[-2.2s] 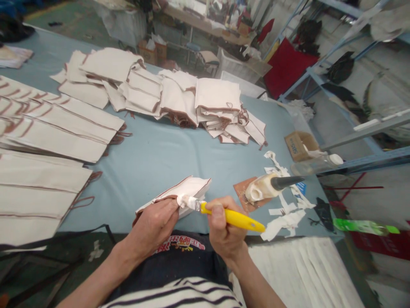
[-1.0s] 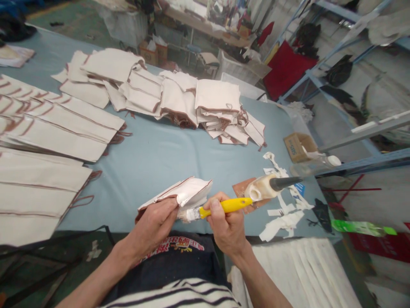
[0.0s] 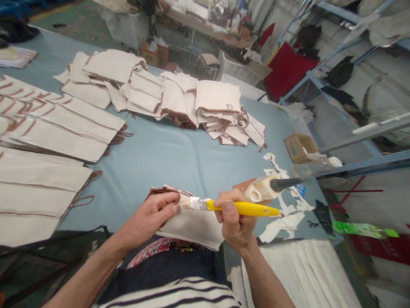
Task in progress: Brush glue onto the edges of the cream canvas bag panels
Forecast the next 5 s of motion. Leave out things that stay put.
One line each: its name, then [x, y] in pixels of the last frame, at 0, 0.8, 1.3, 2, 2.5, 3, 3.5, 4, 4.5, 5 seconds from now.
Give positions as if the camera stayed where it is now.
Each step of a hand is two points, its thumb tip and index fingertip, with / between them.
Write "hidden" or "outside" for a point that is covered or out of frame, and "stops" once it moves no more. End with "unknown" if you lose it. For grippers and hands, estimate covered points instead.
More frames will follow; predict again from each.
yellow-handled glue brush: [224, 206] [213, 199] [220, 198] [212, 195] [197, 183] [214, 179] [207, 190] [207, 186] [220, 189] [210, 186]
cream canvas bag with brown trim: [187, 218] [191, 228] [188, 227] [180, 217] [175, 212] [162, 190] [155, 199] [160, 200] [159, 171] [154, 192]
left hand: [185, 205]/[181, 216] [189, 215]/[179, 227] [183, 213]/[173, 225] unknown
right hand: [221, 197]/[212, 204] [211, 195]/[202, 199] [219, 194]/[209, 198] [206, 190]/[199, 197] [199, 178]/[194, 181] [217, 174]/[214, 177] [211, 184]/[208, 188] [210, 181]/[206, 184] [222, 184]/[220, 187] [213, 182]/[211, 185]

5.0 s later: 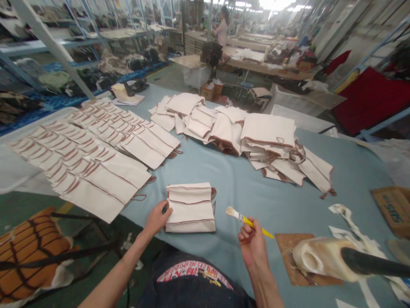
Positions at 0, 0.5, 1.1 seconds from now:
yellow-handled glue brush: [249, 222] [251, 227] [258, 226]
cream canvas bag with brown trim: [190, 207] [198, 206] [203, 206]
left hand: [177, 206]/[175, 203] [183, 198]/[180, 195] [189, 203]/[187, 202]
right hand: [253, 219]/[249, 221] [255, 223]/[251, 225] [264, 223]/[255, 221]

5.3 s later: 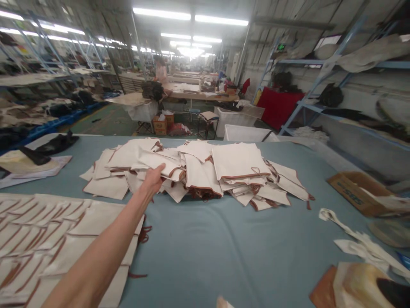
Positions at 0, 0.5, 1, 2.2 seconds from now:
stack of cream canvas bags: [163, 167] [200, 291] outside outside
left hand: [161, 160]/[163, 160] [187, 264]/[188, 248] outside unknown

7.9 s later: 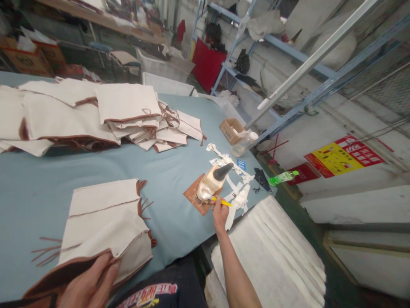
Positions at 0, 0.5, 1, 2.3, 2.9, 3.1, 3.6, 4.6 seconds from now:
yellow-handled glue brush: [218, 200] [215, 199] [218, 208] [110, 267] [140, 261] [153, 243] [153, 250] [119, 268]
cream canvas bag with brown trim: hidden hidden [101, 261] [70, 292] [79, 282] [80, 278] [80, 281] outside
right hand: [220, 197]/[213, 198] [213, 200]/[210, 197] [213, 207]/[213, 205] [115, 244]/[110, 260] [148, 238]/[142, 252] [157, 232]/[151, 244] [156, 234]/[153, 247] [130, 246]/[121, 260]

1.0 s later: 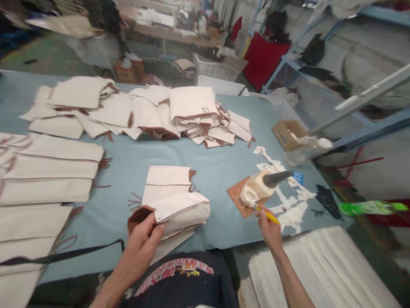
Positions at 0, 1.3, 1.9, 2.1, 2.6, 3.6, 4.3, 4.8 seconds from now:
yellow-handled glue brush: [263, 212] [187, 224] [205, 228] [216, 219] [214, 224] [202, 225] [195, 263] [182, 235]
cream canvas bag with brown trim: [173, 218] [159, 230] [163, 226] [163, 224] [164, 226] [163, 255] [156, 279] [156, 285]
left hand: [163, 221]/[172, 211] [152, 243]/[168, 244] [165, 239]/[170, 252] [167, 238]/[173, 248] [170, 241]/[174, 256] [159, 240]/[167, 229] [146, 270]/[166, 250] [149, 274]/[166, 259]
right hand: [259, 209]/[257, 208] [193, 208]/[185, 219] [214, 213]/[204, 222] [221, 211]/[212, 219] [219, 212]/[212, 223] [213, 211]/[200, 220] [191, 269]/[178, 265] [177, 236]/[170, 227]

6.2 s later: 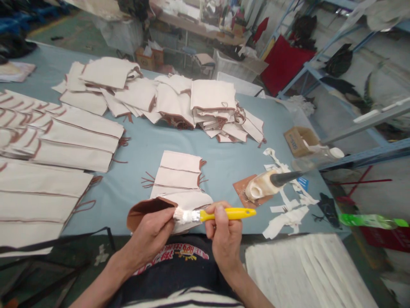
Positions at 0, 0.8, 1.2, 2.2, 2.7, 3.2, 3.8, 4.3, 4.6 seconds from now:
yellow-handled glue brush: [213, 215] [216, 200] [214, 210] [215, 194] [221, 170] [221, 209] [219, 204] [224, 207] [208, 220]
cream canvas bag with brown trim: [173, 210] [182, 215] [179, 219] [181, 208] [186, 198] [169, 205] [169, 206] [175, 209] [175, 218]
left hand: [173, 218]/[180, 224] [180, 204]/[187, 205] [180, 203]/[188, 205] [181, 198]/[189, 200] [178, 211]/[180, 219] [171, 208]/[165, 222] [170, 207]/[166, 222] [176, 209]/[177, 217] [173, 210]/[185, 208]
right hand: [223, 201]/[211, 213] [215, 195]/[203, 201] [209, 205]/[199, 209] [211, 192]/[203, 188] [217, 167]/[212, 165] [217, 204]/[206, 209] [220, 202]/[206, 209] [229, 197]/[214, 206] [203, 224]/[192, 221]

